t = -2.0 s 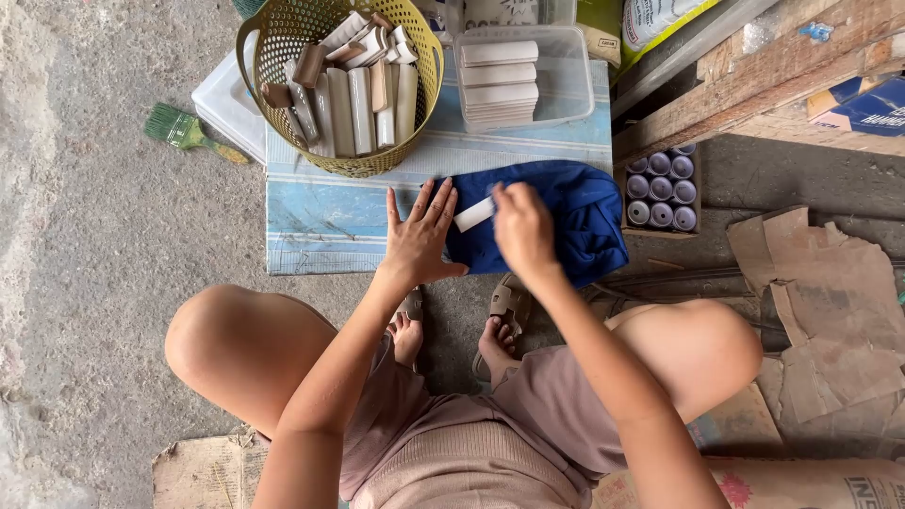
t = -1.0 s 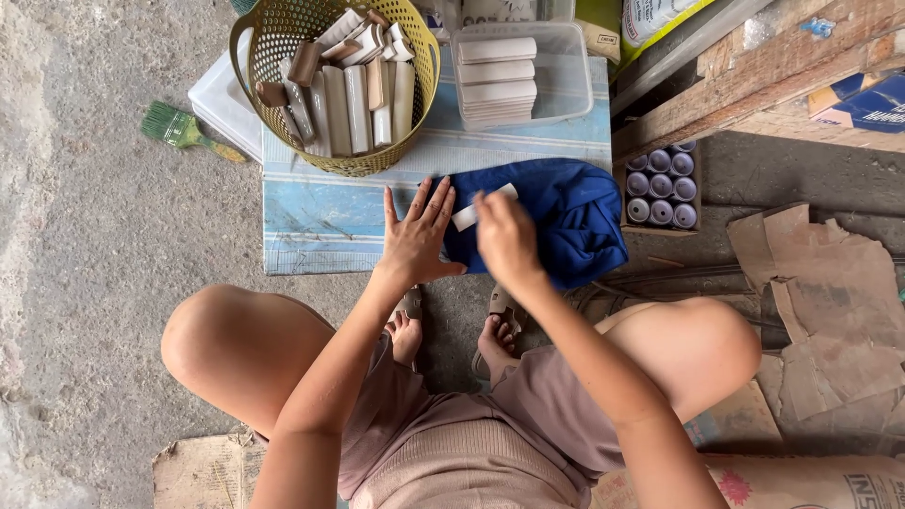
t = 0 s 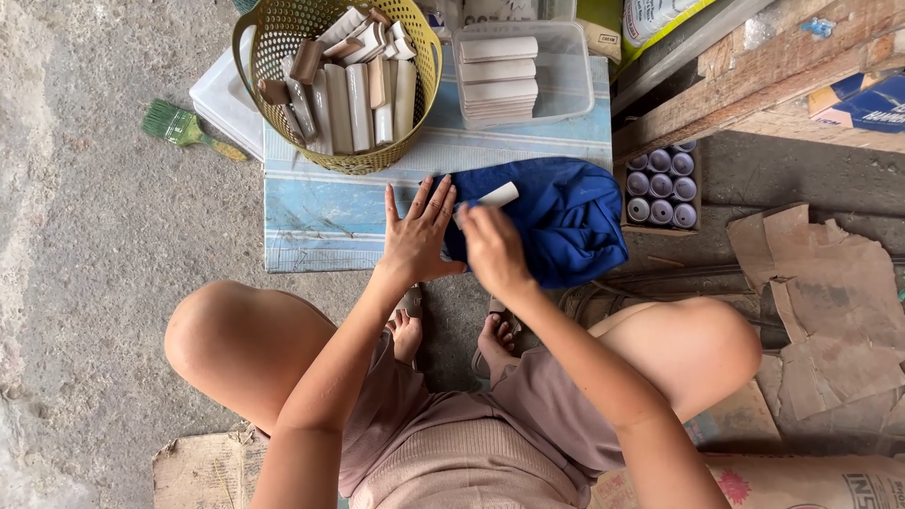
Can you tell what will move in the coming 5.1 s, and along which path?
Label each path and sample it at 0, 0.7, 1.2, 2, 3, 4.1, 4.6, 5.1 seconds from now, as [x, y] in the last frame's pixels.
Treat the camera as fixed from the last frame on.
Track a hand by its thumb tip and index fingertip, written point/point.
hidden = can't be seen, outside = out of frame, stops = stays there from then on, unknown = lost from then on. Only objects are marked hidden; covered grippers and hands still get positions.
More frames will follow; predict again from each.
left hand: [460, 268]/[453, 189] [458, 240]/[453, 192] [458, 239]/[452, 197] [455, 240]/[449, 197] [455, 240]/[449, 197] [458, 256]/[456, 186] stops
right hand: [468, 220]/[459, 209] [508, 200]/[497, 188] [518, 194]/[508, 180] [479, 221]/[467, 215] [478, 219]/[466, 213] [498, 197]/[486, 187] [502, 196]/[493, 185] [504, 198]/[492, 183]

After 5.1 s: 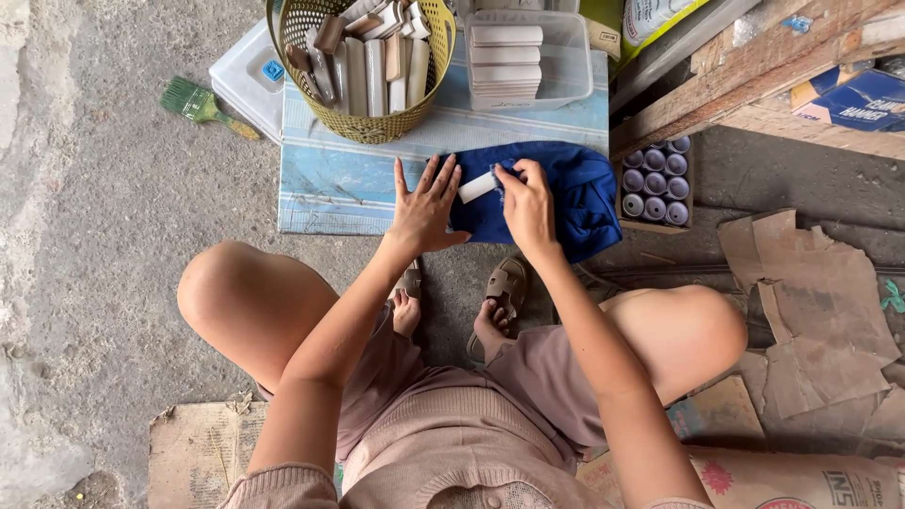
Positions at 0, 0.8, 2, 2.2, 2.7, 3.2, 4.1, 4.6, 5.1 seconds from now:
left hand: [464, 238]/[460, 168] [466, 238]/[455, 177] [465, 241]/[451, 176] [467, 243]/[452, 174] [469, 242]/[452, 173] [470, 242]/[447, 177] [466, 222]/[451, 169] [472, 222]/[454, 165] [473, 202]/[468, 189]
right hand: [508, 183]/[498, 168] [473, 216]/[460, 193] [461, 222]/[459, 193] [494, 192]/[495, 167] [497, 191]/[498, 164] [489, 195]/[493, 169] [482, 208]/[464, 195] [531, 190]/[523, 163] [550, 191]/[544, 173]

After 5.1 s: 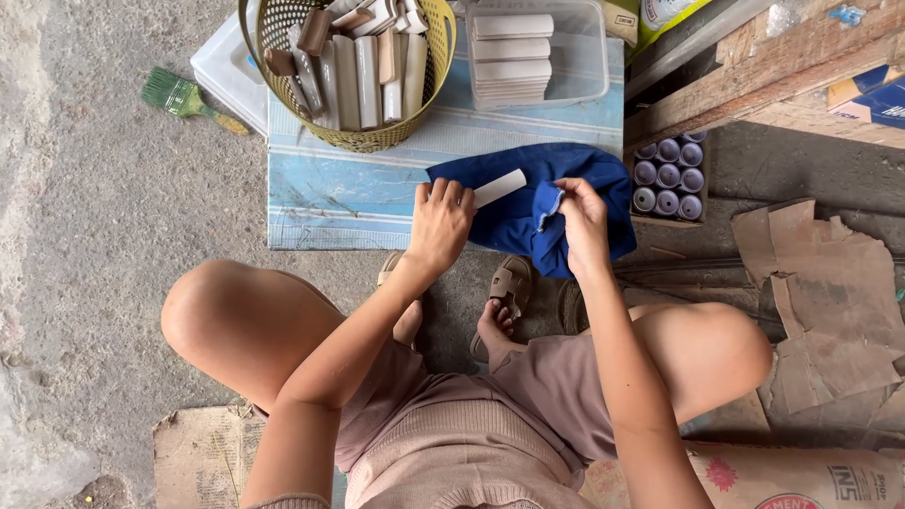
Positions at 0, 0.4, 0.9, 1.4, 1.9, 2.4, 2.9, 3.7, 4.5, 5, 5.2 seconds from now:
white tile trim piece with tan back: [495, 189] [483, 175] [497, 181] [493, 180] [493, 180] [493, 180] [501, 176] [501, 185] stops
left hand: [472, 210]/[467, 197] [457, 188]/[472, 166] [469, 181]/[473, 171] [462, 212]/[458, 171] [445, 184]/[433, 179] [453, 177]/[447, 167] [471, 207]/[464, 194] stops
right hand: [555, 201]/[549, 181] [557, 202]/[552, 181] [555, 202]/[552, 180] [533, 190]/[527, 167] [480, 193]/[477, 182] [484, 194]/[483, 182] [475, 197]/[475, 188] [495, 192]/[496, 191] [527, 175]/[527, 172] stops

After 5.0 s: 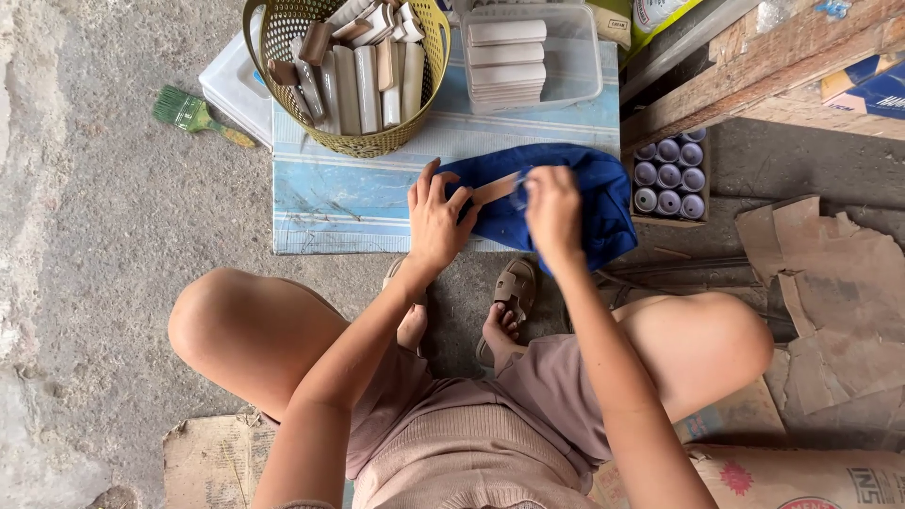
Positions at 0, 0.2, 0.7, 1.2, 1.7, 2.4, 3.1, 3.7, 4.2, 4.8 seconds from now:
right hand: [532, 182]/[530, 179] [529, 178]/[528, 180] [529, 176]/[528, 176] [470, 207]/[484, 198] [484, 199]/[489, 193] [487, 196]/[492, 191] [485, 197]/[491, 191] [480, 194]/[486, 185] [478, 203]/[477, 197] [494, 193]/[494, 192]

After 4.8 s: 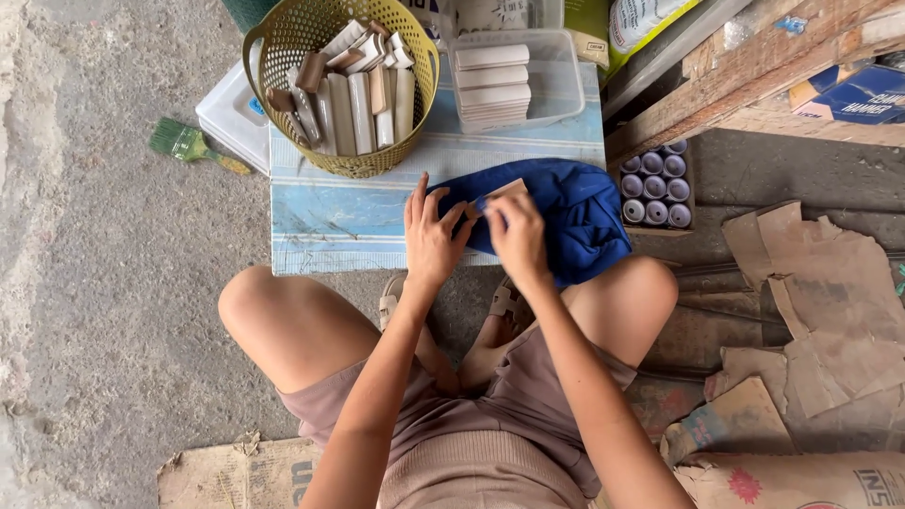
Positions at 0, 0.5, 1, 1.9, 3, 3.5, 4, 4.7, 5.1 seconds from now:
right hand: [489, 209]/[489, 208] [491, 204]/[492, 204] [492, 202]/[492, 206] [476, 219]/[476, 218] [500, 205]/[495, 199] [512, 194]/[509, 188] [507, 199]/[504, 194] [530, 187]/[531, 181] [525, 193]/[523, 185]

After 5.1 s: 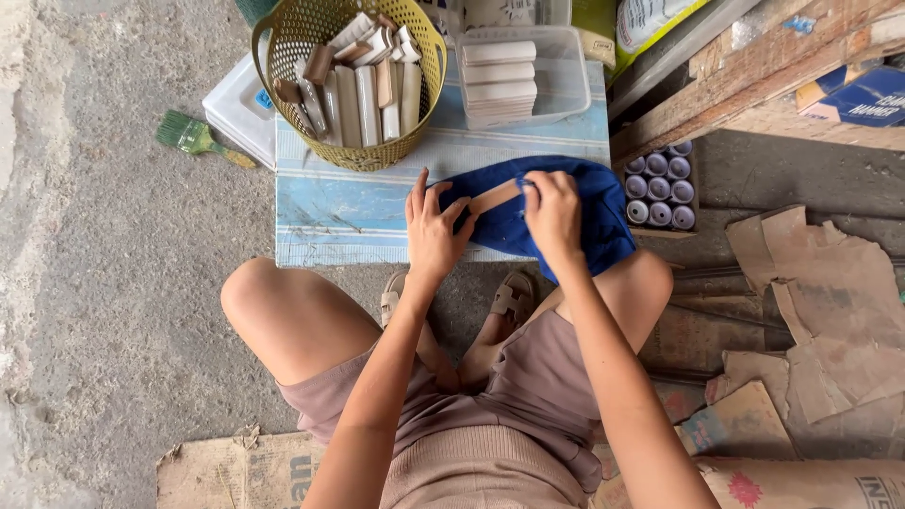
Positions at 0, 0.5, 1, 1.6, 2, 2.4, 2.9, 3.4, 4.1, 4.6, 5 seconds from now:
right hand: [528, 189]/[527, 181] [536, 189]/[532, 181] [536, 188]/[533, 180] [527, 184]/[525, 178] [533, 190]/[530, 182] [526, 191]/[522, 186] [536, 191]/[532, 184] [527, 193]/[523, 184] [484, 210]/[477, 203] [477, 214]/[470, 208] [503, 202]/[493, 196]

